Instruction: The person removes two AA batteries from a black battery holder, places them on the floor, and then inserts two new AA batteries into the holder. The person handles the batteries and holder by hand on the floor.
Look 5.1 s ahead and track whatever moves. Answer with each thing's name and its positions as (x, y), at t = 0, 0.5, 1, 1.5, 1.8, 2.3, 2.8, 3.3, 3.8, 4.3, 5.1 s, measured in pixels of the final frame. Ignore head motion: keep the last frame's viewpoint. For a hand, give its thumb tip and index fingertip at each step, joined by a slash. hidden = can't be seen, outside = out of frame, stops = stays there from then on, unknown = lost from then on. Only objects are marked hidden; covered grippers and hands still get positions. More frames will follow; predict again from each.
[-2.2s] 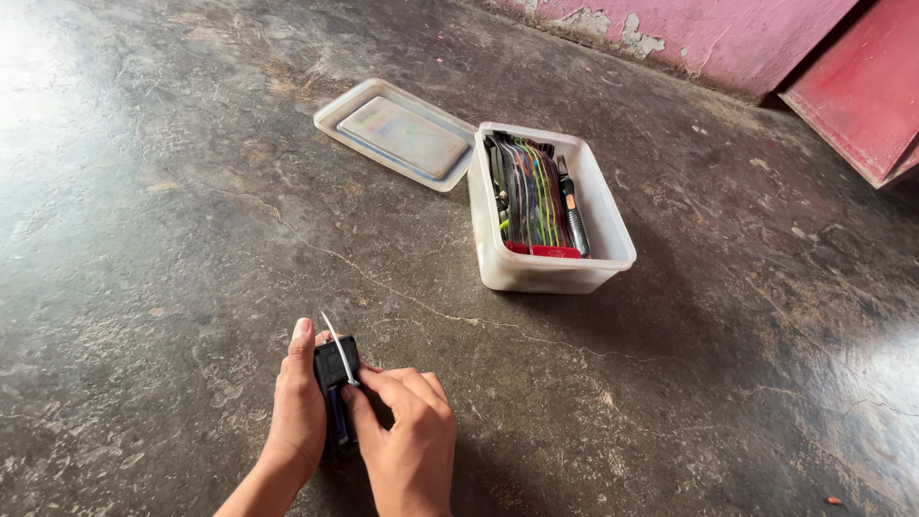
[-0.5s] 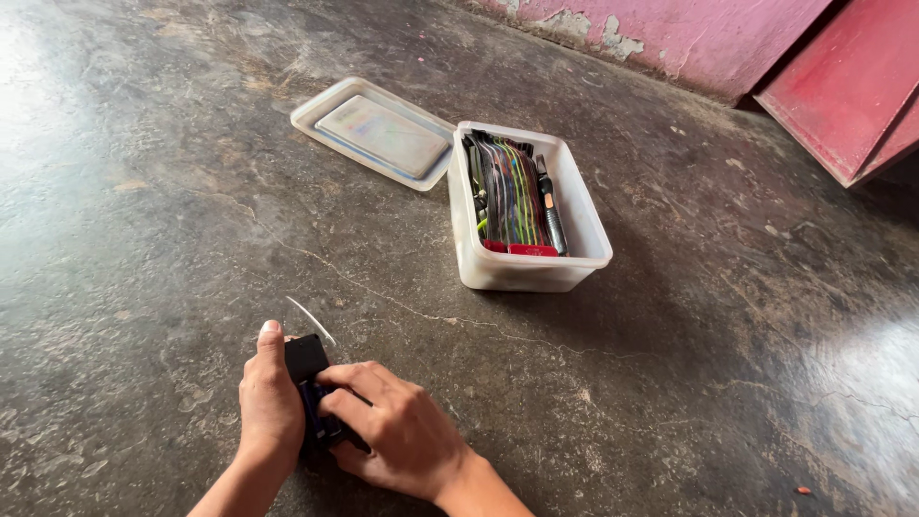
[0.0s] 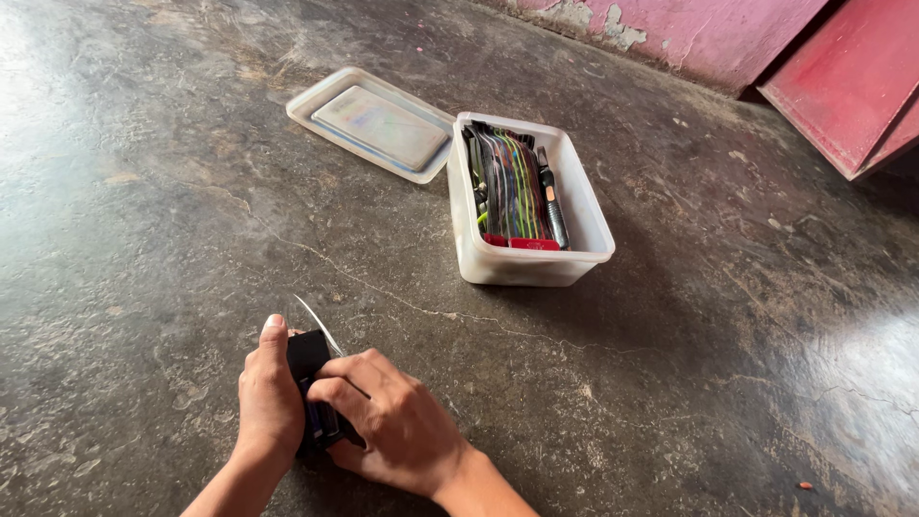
black remote-style battery holder with wire antenna: (316, 388) (309, 388) (298, 405) (312, 403) (304, 401) (306, 400) (298, 396) (318, 414) (340, 406) (323, 404) (334, 409)
blue and red AA battery: (312, 418) (309, 406) (292, 423) (310, 428) (309, 426) (307, 424) (308, 426) (308, 429) (332, 424) (319, 413) (327, 422)
blue and red AA battery: (329, 418) (319, 417) (309, 416) hidden hidden hidden hidden (329, 430) (355, 426) (338, 414) (347, 425)
left hand: (270, 323)/(308, 352) (261, 325)/(309, 357) (269, 326)/(315, 362) (274, 339)/(316, 357) (267, 341)/(307, 354) (267, 330)/(309, 352) (260, 324)/(305, 349) (291, 327)/(322, 368) (323, 308)/(352, 362) (289, 321)/(349, 357) (310, 330)/(338, 376)
right hand: (331, 445)/(316, 394) (328, 448)/(311, 384) (311, 437)/(314, 385) (318, 398)/(331, 388) (318, 397)/(331, 395) (331, 445)/(319, 392) (326, 432)/(304, 384) (321, 469)/(313, 391) (329, 484)/(339, 389) (318, 476)/(342, 364) (322, 464)/(352, 393)

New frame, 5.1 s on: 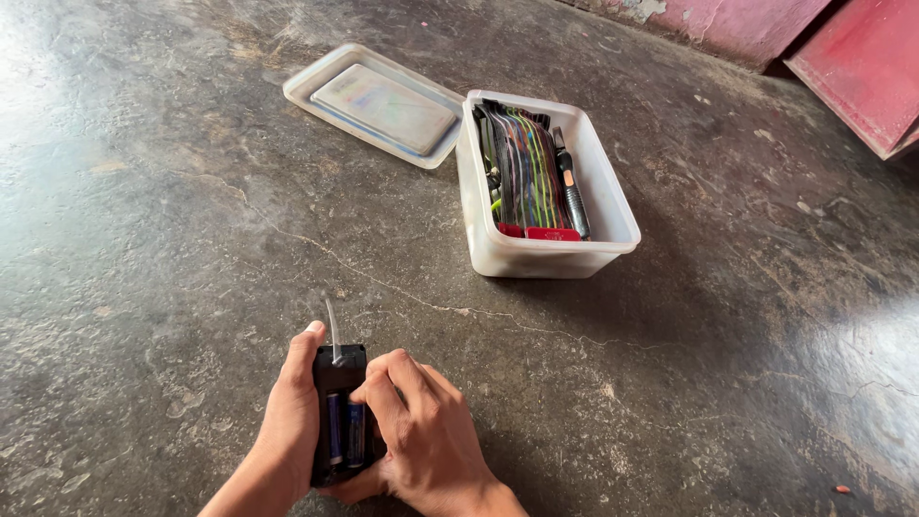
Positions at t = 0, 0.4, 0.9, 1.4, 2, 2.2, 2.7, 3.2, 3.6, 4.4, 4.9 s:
black remote-style battery holder with wire antenna: (342, 414) (338, 411) (353, 432) (353, 433) (345, 421) (324, 428) (303, 449) (319, 249) (400, 291) (412, 379) (364, 347)
blue and red AA battery: (335, 428) (331, 426) (339, 458) (339, 455) (340, 445) (321, 449) (301, 471) (317, 261) (388, 304) (403, 388) (356, 366)
blue and red AA battery: (356, 431) (351, 430) (356, 462) (357, 457) (361, 444) (343, 445) (328, 467) (347, 263) (424, 291) (433, 386) (385, 366)
left hand: (315, 329)/(346, 377) (310, 330)/(347, 381) (350, 339)/(378, 382) (338, 340)/(380, 390) (302, 347)/(355, 371) (271, 349)/(336, 370) (236, 358)/(318, 380) (215, 114)/(299, 198) (352, 164)/(359, 225) (338, 275)/(396, 313) (303, 253)/(367, 295)
right hand: (331, 473)/(361, 398) (314, 496)/(359, 399) (357, 346)/(356, 350) (406, 319)/(378, 346) (363, 392)/(368, 367) (346, 404)/(344, 376) (325, 428)/(296, 381) (342, 235)/(286, 233) (469, 298)/(401, 262) (449, 400)/(408, 394) (406, 355)/(391, 288)

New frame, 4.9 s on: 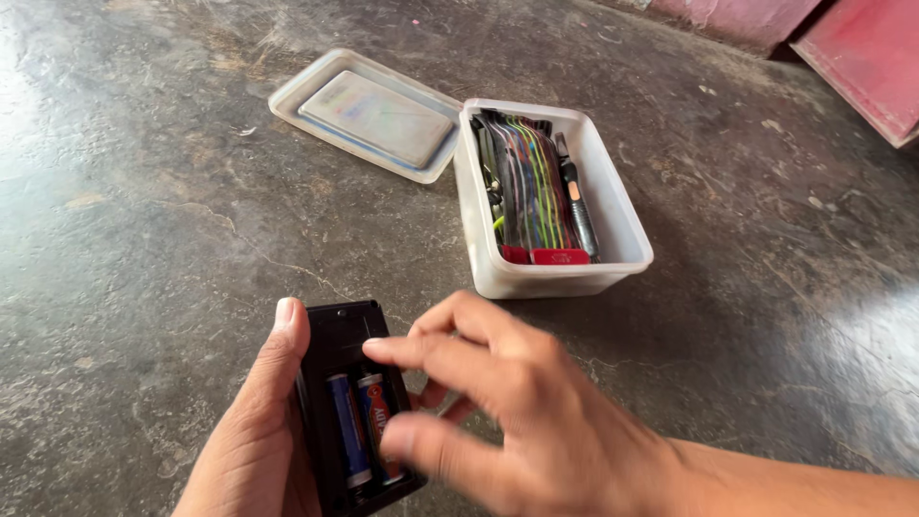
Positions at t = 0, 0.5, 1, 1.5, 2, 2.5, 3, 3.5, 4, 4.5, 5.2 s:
black remote-style battery holder with wire antenna: (356, 406) (351, 390) (334, 373) (314, 352) (302, 320) (317, 332) (315, 312) (308, 314) (302, 312) (231, 327) (244, 408)
blue and red AA battery: (347, 429) (337, 411) (319, 396) (306, 372) (290, 335) (309, 347) (308, 327) (300, 313) (291, 313) (363, 376) (377, 394)
blue and red AA battery: (381, 427) (368, 413) (352, 398) (337, 368) (323, 338) (339, 354) (339, 329) (333, 327) (327, 325) (253, 334) (266, 420)
left hand: (283, 306)/(359, 343) (291, 293)/(361, 335) (267, 276)/(332, 311) (243, 262)/(332, 299) (235, 212)/(318, 259) (262, 225)/(316, 290) (256, 203)/(330, 254) (244, 225)/(322, 279) (244, 220)/(307, 269) (137, 244)/(248, 270) (181, 317)/(264, 344)
right hand: (400, 456)/(382, 358) (370, 480)/(384, 354) (313, 450)/(368, 339) (336, 429)/(335, 367) (309, 433)/(290, 287) (309, 438)/(324, 312) (336, 420)/(309, 265) (336, 403)/(341, 329) (305, 414)/(286, 264) (336, 357)/(336, 320) (351, 373)/(365, 346)

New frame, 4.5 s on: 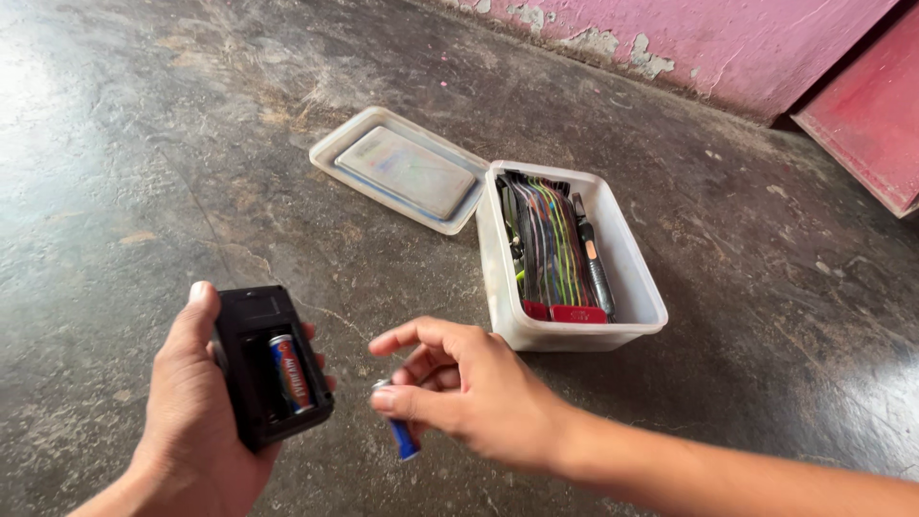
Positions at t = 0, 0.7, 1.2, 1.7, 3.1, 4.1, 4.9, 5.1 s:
black remote-style battery holder with wire antenna: (271, 366) (275, 447) (333, 482) (352, 490) (352, 395) (329, 396) (336, 386) (337, 389)
blue and red AA battery: (398, 421) (404, 439) stops
blue and red AA battery: (292, 373) (295, 459) (354, 508) (375, 514) hidden (351, 400) (348, 408) (346, 411)
left hand: (196, 286)/(290, 311) (225, 354)/(296, 382) (277, 377)/(342, 423) (313, 377)/(364, 418) (326, 296)/(359, 357) (311, 301)/(344, 361) (298, 290)/(350, 331) (291, 305)/(343, 344)
right hand: (376, 403)/(373, 365) (381, 416)/(392, 388) outside/(314, 497) outside/(348, 460) (418, 468)/(353, 431) (368, 478)/(306, 448) (357, 424)/(348, 370) (376, 431)/(365, 378)

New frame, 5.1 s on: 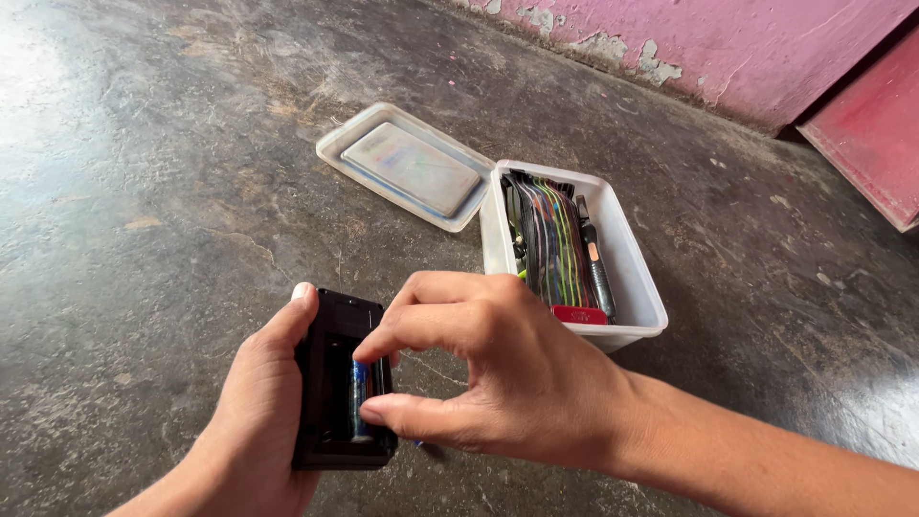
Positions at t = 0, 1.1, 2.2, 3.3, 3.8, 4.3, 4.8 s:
black remote-style battery holder with wire antenna: (345, 379) (359, 445) (342, 415) (347, 433) (333, 411) (339, 406) (373, 421)
blue and red AA battery: (359, 398) (380, 445) (371, 437) (384, 401) (409, 412) (421, 374) (416, 368)
left hand: (303, 294)/(352, 335) (351, 359)/(385, 379) (311, 320)/(358, 364) (332, 332)/(372, 397) (313, 316)/(364, 371) (357, 378)/(354, 344) (393, 393)/(394, 348)
right hand: (388, 418)/(378, 366) (394, 480)/(330, 396) (383, 467)/(353, 447) (405, 378)/(389, 399) (406, 378)/(402, 418) (427, 379)/(413, 343) (415, 401)/(411, 353)

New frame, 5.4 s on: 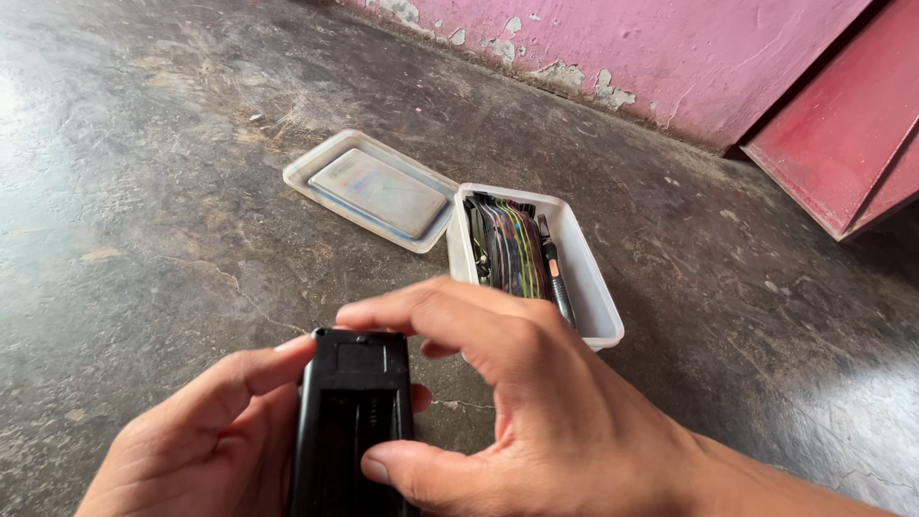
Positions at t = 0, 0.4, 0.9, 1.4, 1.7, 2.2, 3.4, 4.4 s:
black remote-style battery holder with wire antenna: (355, 428) (384, 462) outside (355, 410) (338, 436) (358, 448) outside outside
left hand: (279, 352)/(375, 360) (333, 367)/(416, 368) (369, 381)/(419, 405) (377, 244)/(413, 302) (272, 340)/(335, 365) (255, 417)/(303, 404) (315, 430)/(364, 455) (311, 466)/(314, 397)
right hand: (382, 469)/(349, 324) (394, 482)/(352, 330) outside/(355, 407) (408, 415)/(385, 207) (356, 439)/(412, 333) (388, 461)/(313, 441) outside/(387, 466) (390, 474)/(333, 454)

